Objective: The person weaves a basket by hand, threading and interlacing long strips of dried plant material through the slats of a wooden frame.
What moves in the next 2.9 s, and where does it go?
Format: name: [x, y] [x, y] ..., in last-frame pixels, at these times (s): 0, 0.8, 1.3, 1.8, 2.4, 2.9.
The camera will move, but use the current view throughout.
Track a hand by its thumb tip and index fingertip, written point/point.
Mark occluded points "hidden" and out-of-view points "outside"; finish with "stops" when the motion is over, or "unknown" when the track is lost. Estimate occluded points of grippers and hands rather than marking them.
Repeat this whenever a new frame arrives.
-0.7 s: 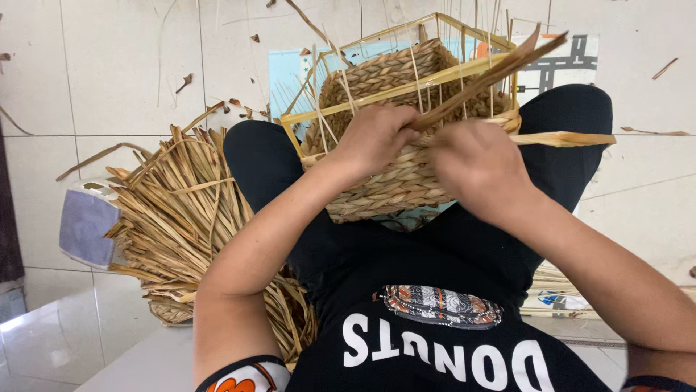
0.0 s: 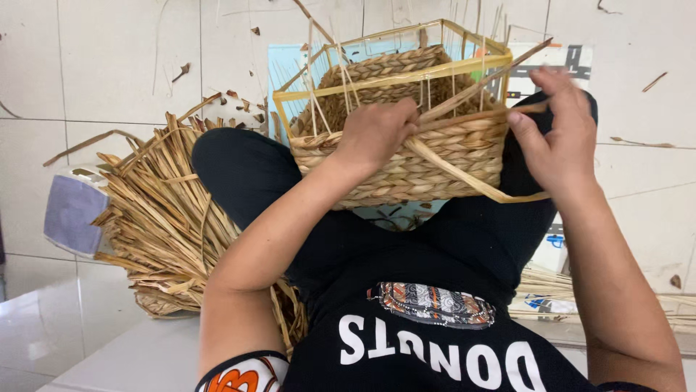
long pale dried plant strip: [473, 182] [449, 195] [429, 176] [493, 99] [484, 138] [475, 143]
short brown dried plant strip: [481, 87] [481, 131] [485, 141] [440, 163] [459, 184] [466, 180]
left hand: [416, 125]/[407, 126] [412, 145]/[404, 151] [422, 137]/[422, 136] [423, 143]/[415, 143] [431, 140]/[426, 142] [435, 136]/[438, 130]
right hand: [500, 127]/[515, 101] [449, 156]/[453, 132] [443, 188]/[450, 171] [441, 139]/[439, 134] [481, 140]/[483, 125] [481, 155]/[488, 147]

